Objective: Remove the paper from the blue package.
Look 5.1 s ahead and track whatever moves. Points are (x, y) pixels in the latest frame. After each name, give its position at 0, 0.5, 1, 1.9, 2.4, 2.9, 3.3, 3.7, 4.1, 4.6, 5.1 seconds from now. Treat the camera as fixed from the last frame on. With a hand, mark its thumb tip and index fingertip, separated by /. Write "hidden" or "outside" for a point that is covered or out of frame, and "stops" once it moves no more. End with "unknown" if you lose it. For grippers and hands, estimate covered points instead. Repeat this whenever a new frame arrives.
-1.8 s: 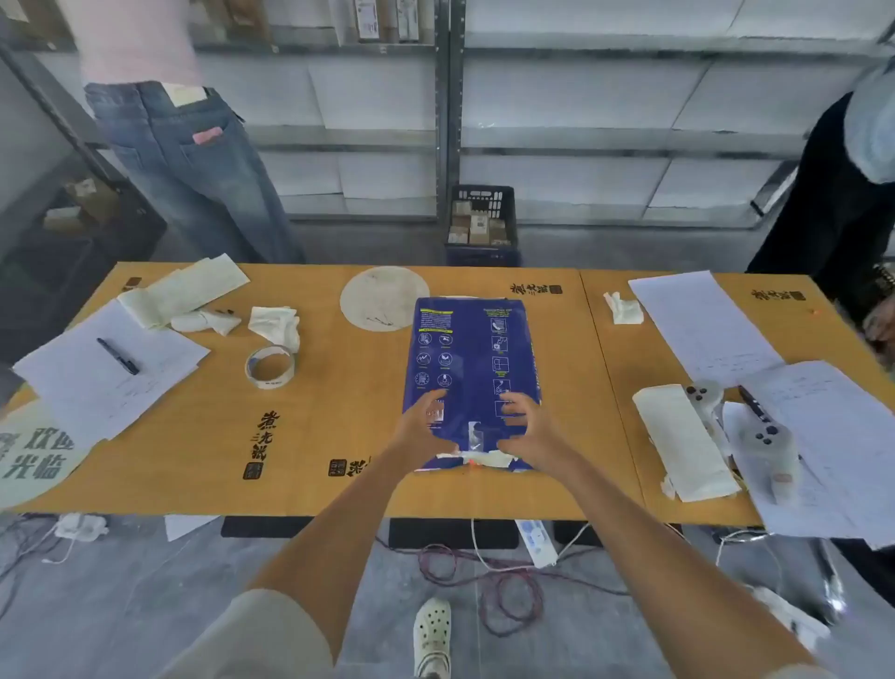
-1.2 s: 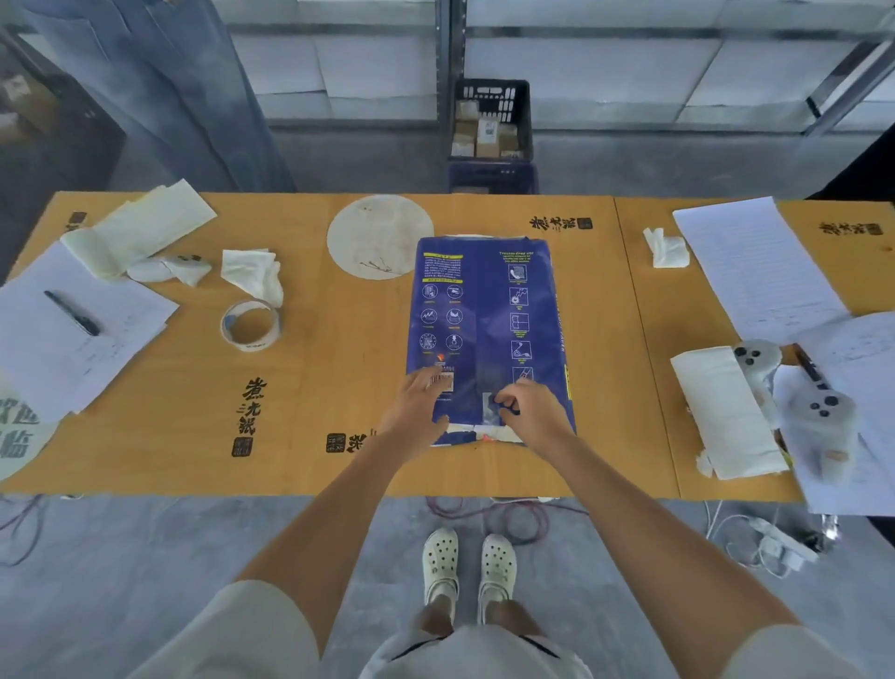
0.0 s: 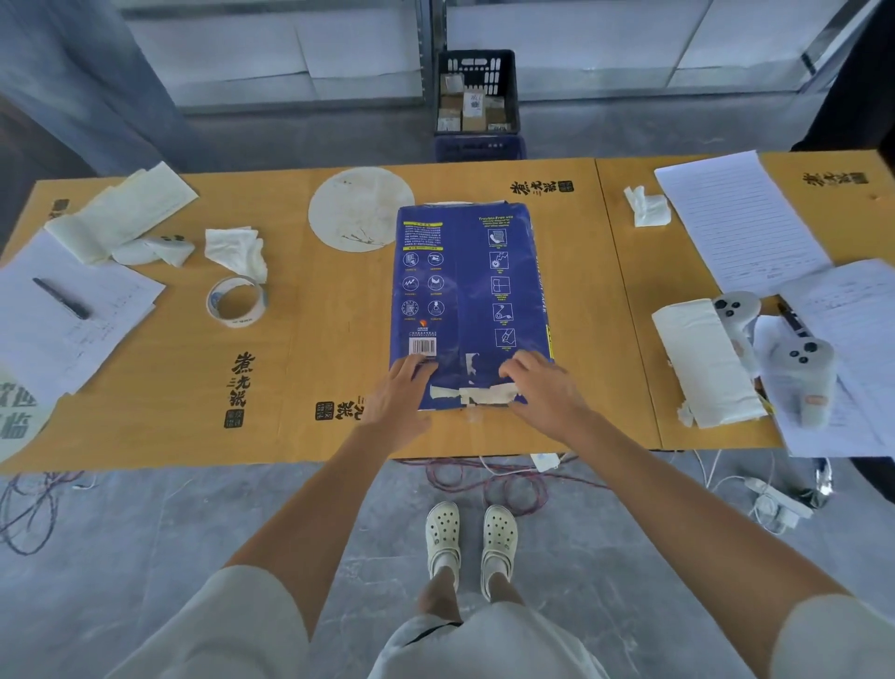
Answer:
stack of white paper: hidden hidden (470, 351) (470, 351) (470, 351) (470, 352) (471, 351) (472, 349) (472, 348) (474, 350) (472, 372)
left hand: (429, 412)/(433, 359) (424, 404)/(429, 368) (373, 372)/(381, 384) (376, 378)/(378, 373) (387, 372)/(391, 361) (413, 381)/(411, 388) (422, 376)/(422, 384) (425, 370)/(424, 380) (425, 368)/(422, 376) (424, 380)/(422, 386) (421, 429)/(421, 434)
right hand: (511, 398)/(501, 373) (526, 397)/(522, 359) (568, 369)/(572, 392) (564, 368)/(563, 373) (570, 361)/(575, 385) (530, 379)/(528, 384) (526, 376)/(527, 383) (524, 366)/(526, 377) (523, 367)/(524, 378) (528, 374)/(539, 388) (530, 422)/(541, 437)

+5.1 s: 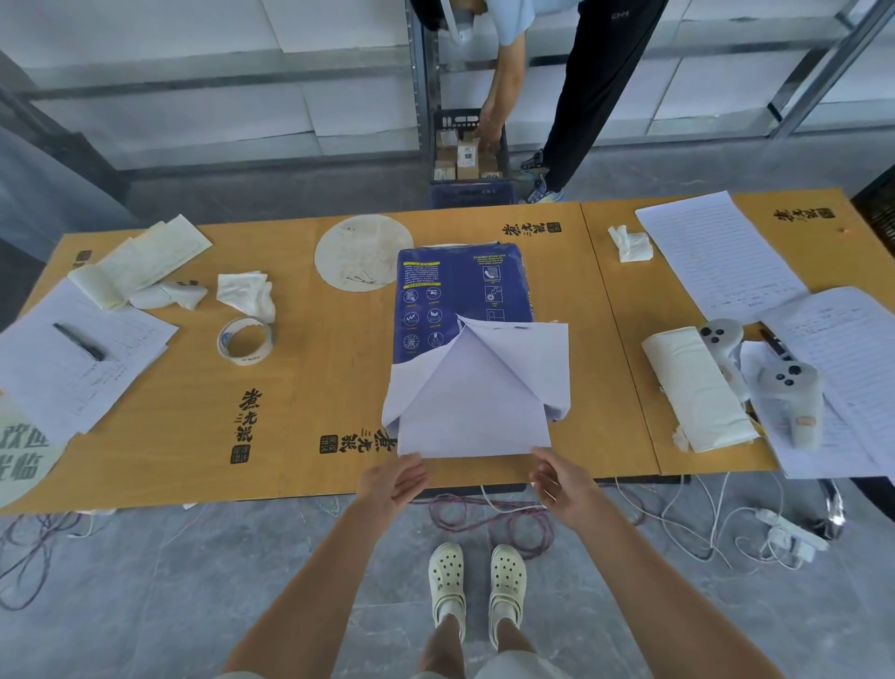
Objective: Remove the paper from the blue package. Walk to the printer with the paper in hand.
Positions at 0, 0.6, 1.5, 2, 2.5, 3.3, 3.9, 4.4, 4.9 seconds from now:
stack of white paper: (471, 402) (470, 398) (475, 431) (478, 519) (494, 554) (424, 448) outside outside outside
left hand: (423, 459)/(423, 464) (415, 439)/(411, 440) (411, 486)/(407, 461) (396, 610)/(395, 576) (408, 638)/(417, 588) (334, 536)/(322, 477) outside outside unknown
right hand: (528, 449)/(540, 464) (531, 433)/(539, 434) (542, 478)/(542, 443) (563, 618)/(558, 560) outside/(598, 619) (517, 470)/(516, 417) outside outside outside

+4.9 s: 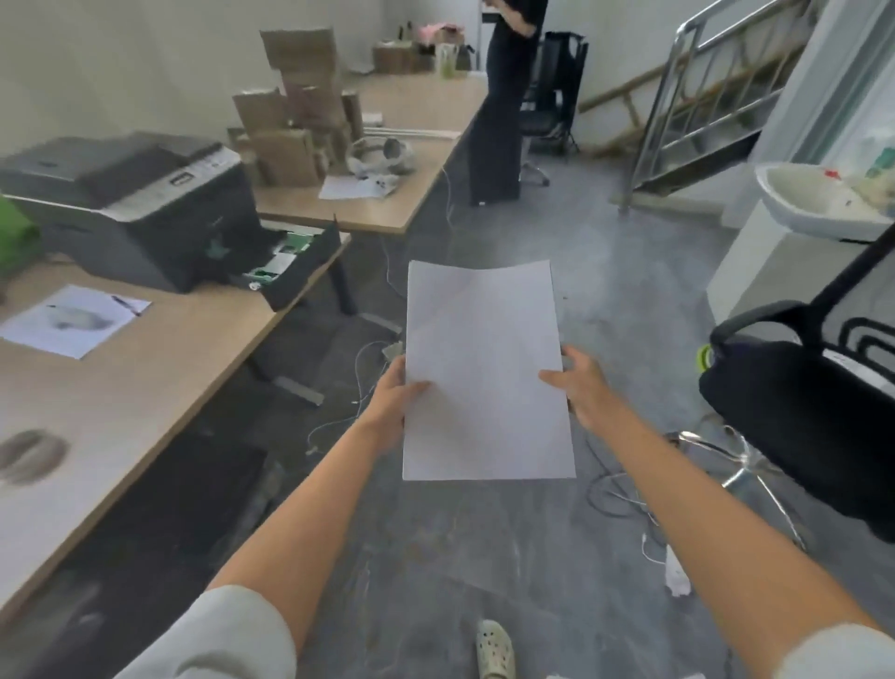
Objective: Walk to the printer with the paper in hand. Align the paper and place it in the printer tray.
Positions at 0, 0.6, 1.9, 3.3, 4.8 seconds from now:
stack of white paper: (485, 370) (324, 273) (158, 268) (156, 261) (181, 226)
left hand: (435, 385)/(432, 360) (288, 293)/(278, 279) (151, 301)/(141, 288) (84, 284)/(86, 278) (105, 253)/(125, 249)
right hand: (540, 379)/(541, 357) (362, 266)/(357, 254) (190, 255)/(178, 251) (182, 244)/(171, 243) (222, 211)/(218, 216)

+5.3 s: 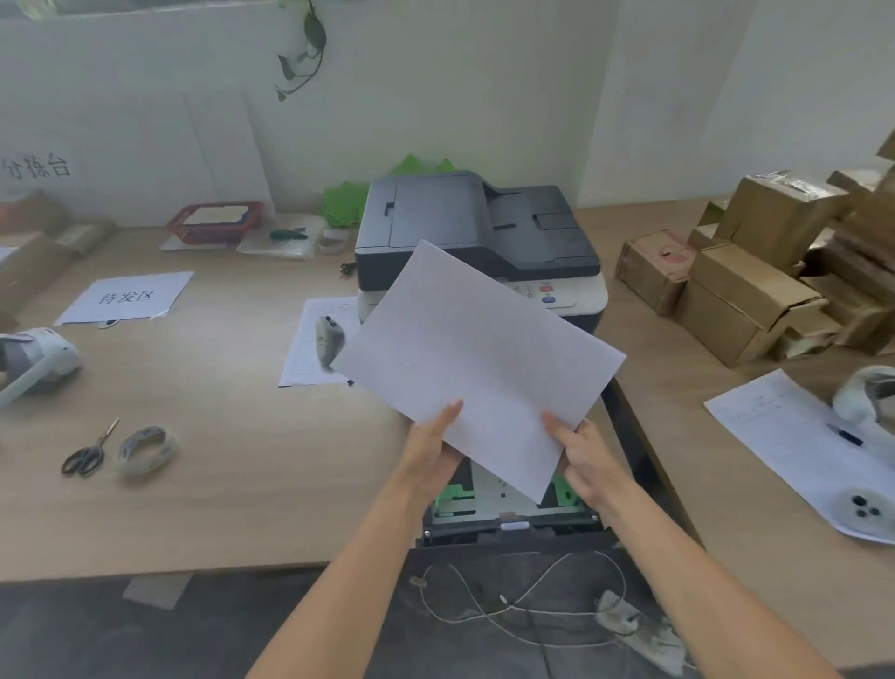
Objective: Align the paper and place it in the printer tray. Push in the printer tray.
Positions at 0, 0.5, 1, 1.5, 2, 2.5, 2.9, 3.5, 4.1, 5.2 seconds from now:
stack of white paper: (478, 368) (512, 417) (515, 478) (498, 451) (493, 444) stops
left hand: (462, 400)/(470, 387) (472, 435)/(473, 413) (454, 465)/(461, 466) (442, 446)/(434, 447) (442, 437)/(434, 433) (443, 443)/(439, 430) (441, 444)/(440, 430) (424, 434)/(425, 434) (437, 477)/(431, 464) (406, 467)/(412, 465)
right hand: (542, 411)/(535, 400) (608, 422)/(586, 406) (576, 463)/(563, 464) (550, 439)/(548, 436) (544, 432)/(540, 433) (548, 435)/(552, 434) (541, 431)/(551, 431) (569, 430)/(565, 424) (580, 457)/(573, 462) (597, 449)/(585, 460)

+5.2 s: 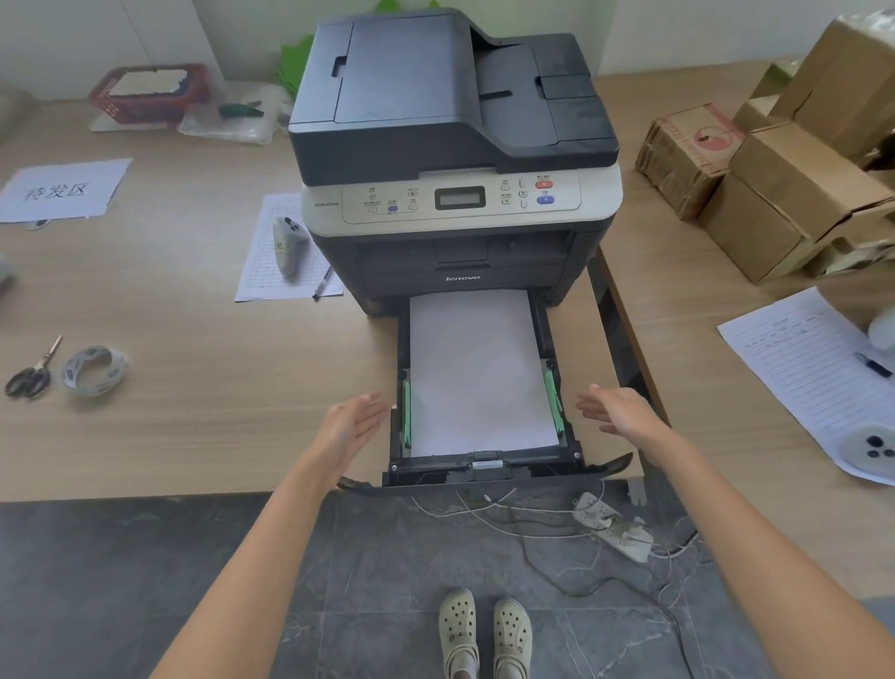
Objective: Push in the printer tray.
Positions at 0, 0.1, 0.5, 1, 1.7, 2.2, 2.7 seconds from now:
black printer paper tray: (481, 392) (481, 392) (482, 394) (480, 396) (475, 357) (468, 322) (463, 306)
left hand: (370, 402)/(380, 397) (357, 408)/(368, 397) (345, 471)/(350, 450) (344, 502)/(339, 468) (324, 394)/(355, 376) (338, 319)/(361, 304) (341, 290)/(350, 283)
right hand: (590, 384)/(575, 393) (602, 395)/(588, 401) (617, 457)/(604, 441) (631, 468)/(613, 450) (616, 370)/(590, 363) (594, 301)/(576, 301) (590, 270)/(565, 265)

